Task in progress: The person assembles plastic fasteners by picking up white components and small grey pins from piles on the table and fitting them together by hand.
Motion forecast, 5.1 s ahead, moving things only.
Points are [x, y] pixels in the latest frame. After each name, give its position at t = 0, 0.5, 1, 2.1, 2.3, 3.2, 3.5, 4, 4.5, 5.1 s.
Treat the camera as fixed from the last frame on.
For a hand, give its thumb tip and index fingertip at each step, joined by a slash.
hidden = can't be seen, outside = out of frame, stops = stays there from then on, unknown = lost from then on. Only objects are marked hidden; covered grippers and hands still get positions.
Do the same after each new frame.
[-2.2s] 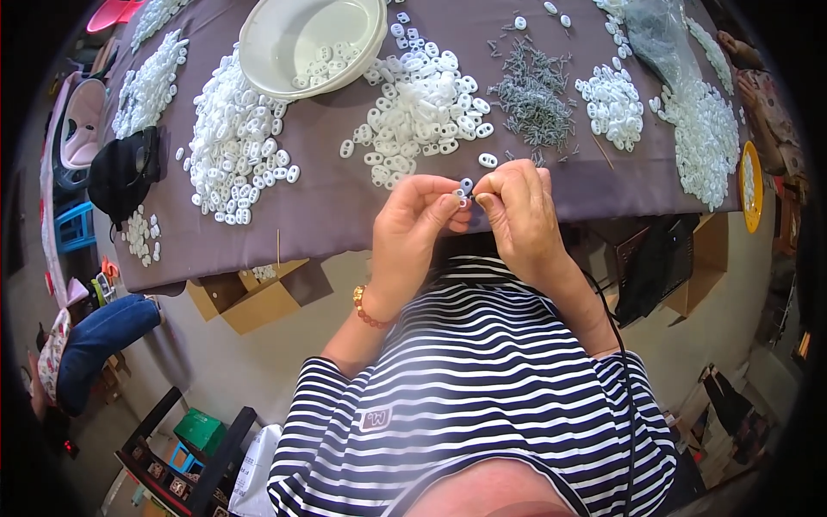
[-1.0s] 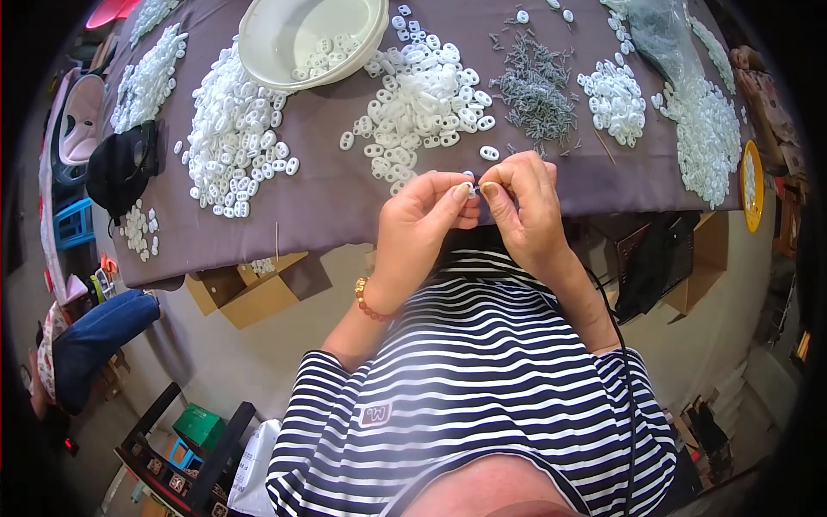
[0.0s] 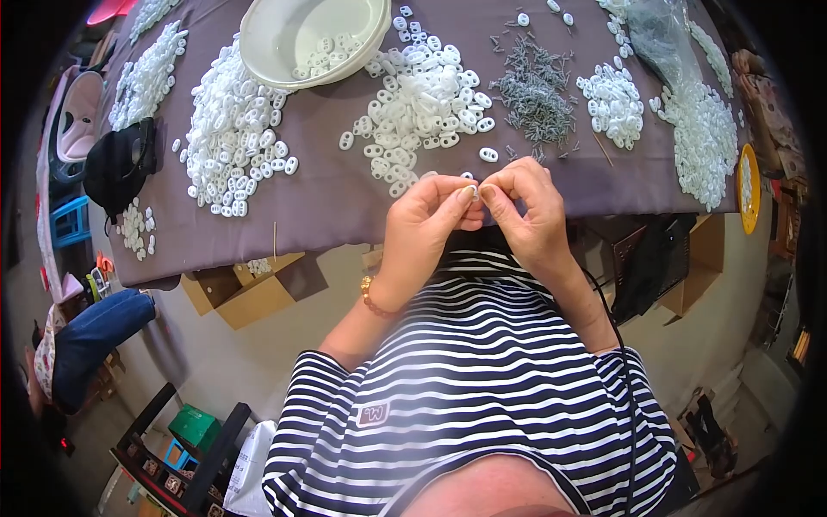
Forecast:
white oval two-hole shell: [488, 154] [488, 159] [484, 176] stops
left hand: [462, 191]/[471, 184] [450, 182]/[456, 173] [464, 188]/[466, 179] unknown
right hand: [489, 190]/[487, 183] [493, 168]/[496, 150] [493, 176]/[483, 162] [495, 176]/[482, 167] [491, 180]/[481, 167] [489, 182]/[480, 168] [490, 182]/[479, 168] [490, 181]/[479, 167] [490, 175]/[478, 163] [484, 193]/[480, 161]

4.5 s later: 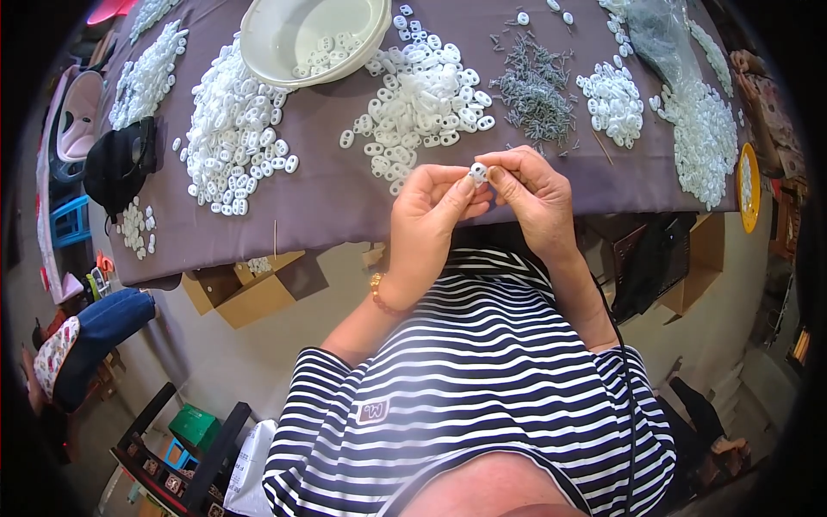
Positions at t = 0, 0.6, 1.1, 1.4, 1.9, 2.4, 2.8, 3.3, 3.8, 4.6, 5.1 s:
left hand: [464, 179]/[468, 174] [465, 175]/[475, 170] [469, 181]/[472, 159] [462, 183]/[467, 168] [465, 194]/[466, 168] [470, 194]/[460, 171] [470, 193]/[460, 173] [471, 202]/[466, 168] [470, 201]/[463, 177] [462, 193]/[455, 175] [458, 192]/[456, 162]
right hand: [490, 172]/[478, 161] [484, 191]/[479, 158] [486, 190]/[480, 158] [478, 195]/[473, 164] [479, 198]/[480, 168] [480, 196]/[479, 171] [477, 198]/[480, 171] [482, 195]/[488, 168] [476, 203]/[479, 172] stops

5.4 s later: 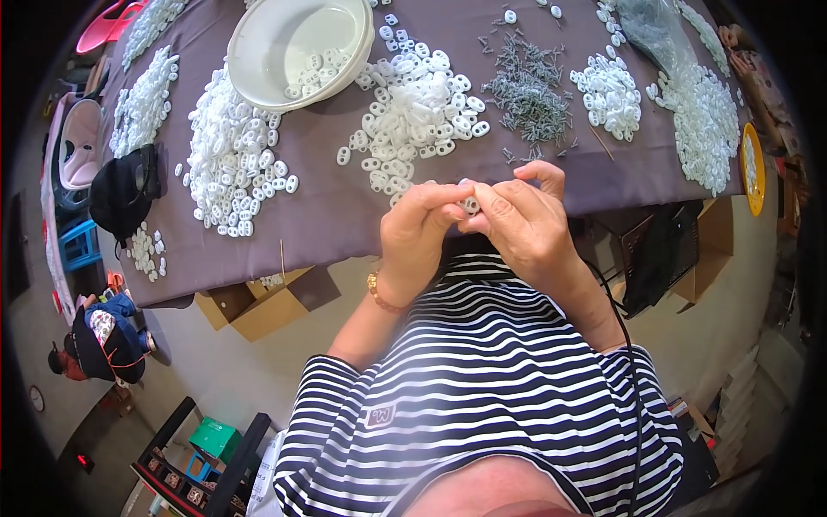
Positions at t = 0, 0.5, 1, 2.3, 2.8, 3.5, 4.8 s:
left hand: [461, 209]/[464, 188] [466, 211]/[468, 186] [459, 203]/[460, 184] [400, 156]/[400, 143] [424, 161]/[420, 163] [467, 198]/[460, 195] [463, 185]/[464, 168]
right hand: [474, 224]/[470, 189] [474, 218]/[477, 188] [470, 210]/[472, 185] [476, 204]/[466, 180] [525, 176]/[526, 154] [520, 157]/[526, 141] [517, 150]/[520, 139]

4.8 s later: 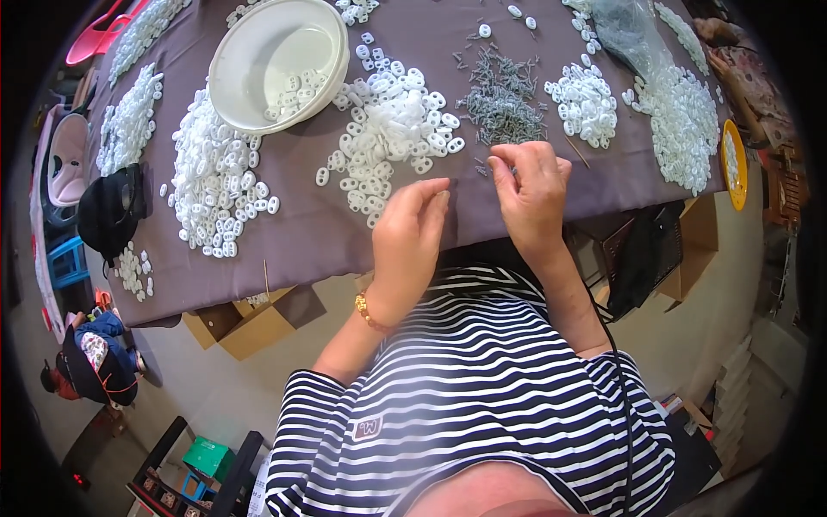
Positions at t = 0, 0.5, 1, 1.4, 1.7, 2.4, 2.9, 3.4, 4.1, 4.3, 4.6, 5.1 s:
small white plastic insert: hidden [446, 197] [445, 196] [445, 196] [447, 196] [451, 196] [455, 199] [457, 201] [459, 204] [459, 207] [458, 209] [455, 214]
right hand: [493, 163]/[495, 152] [477, 162]/[486, 157] [489, 151]/[478, 133] [488, 158]/[489, 147] [474, 157]/[475, 139] [488, 164]/[491, 164] [466, 190]/[466, 191] [464, 193]/[467, 196] [465, 194]/[470, 201] [468, 194]/[474, 200] [468, 202]/[472, 204] [470, 200]/[469, 207]

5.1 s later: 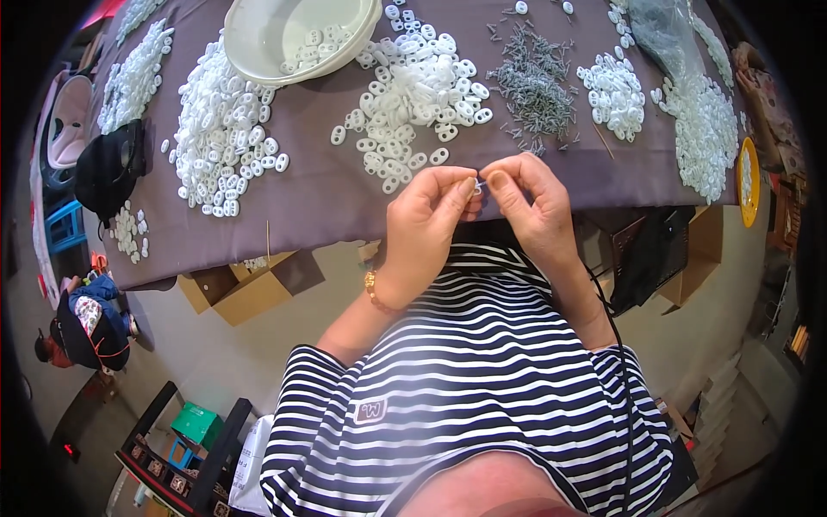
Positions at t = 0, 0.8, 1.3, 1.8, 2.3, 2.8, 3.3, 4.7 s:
small white plastic insert: [476, 187] [420, 178] [443, 175] [440, 173] [441, 172] [459, 180] stops
white oval two-hole shell: [439, 156] [448, 162] hidden hidden hidden [493, 144] stops
left hand: [469, 185]/[472, 178] [410, 178]/[411, 169] [431, 173]/[433, 162] [429, 171]/[432, 160] [430, 171]/[432, 157] [451, 178]/[455, 165] stops
right hand: [492, 174]/[490, 182] [453, 167]/[456, 157] [477, 139]/[482, 133] [469, 137]/[472, 131] [472, 145]/[477, 137] [477, 186]/[482, 180] [475, 188]/[486, 183] [514, 159]/[514, 149]

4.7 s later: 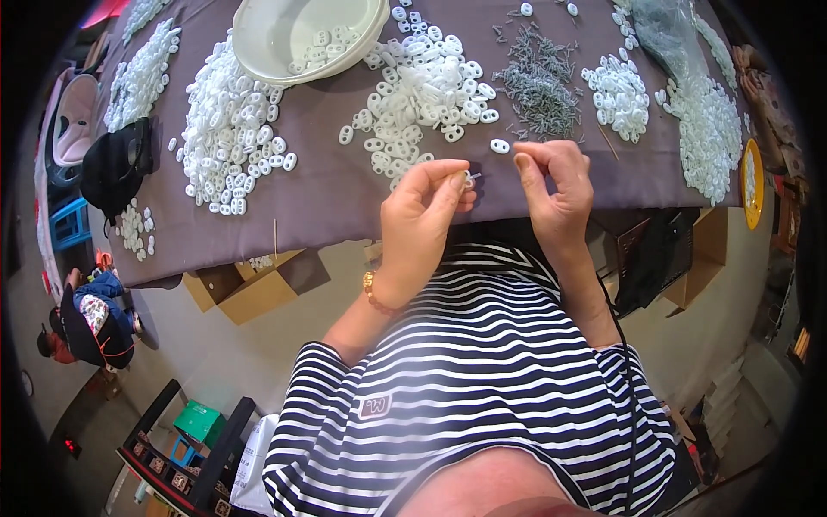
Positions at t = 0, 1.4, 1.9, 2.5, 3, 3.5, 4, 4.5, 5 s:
white oval two-hole shell: [499, 146] [495, 165] [500, 168] [502, 163] [494, 166] [491, 166] [489, 165] stops
right hand: [519, 160]/[520, 150] [507, 160]/[490, 149] [503, 167]/[485, 154] [504, 168]/[491, 148] [504, 165]/[494, 147] [503, 165]/[491, 156] [498, 164]/[489, 154] stops

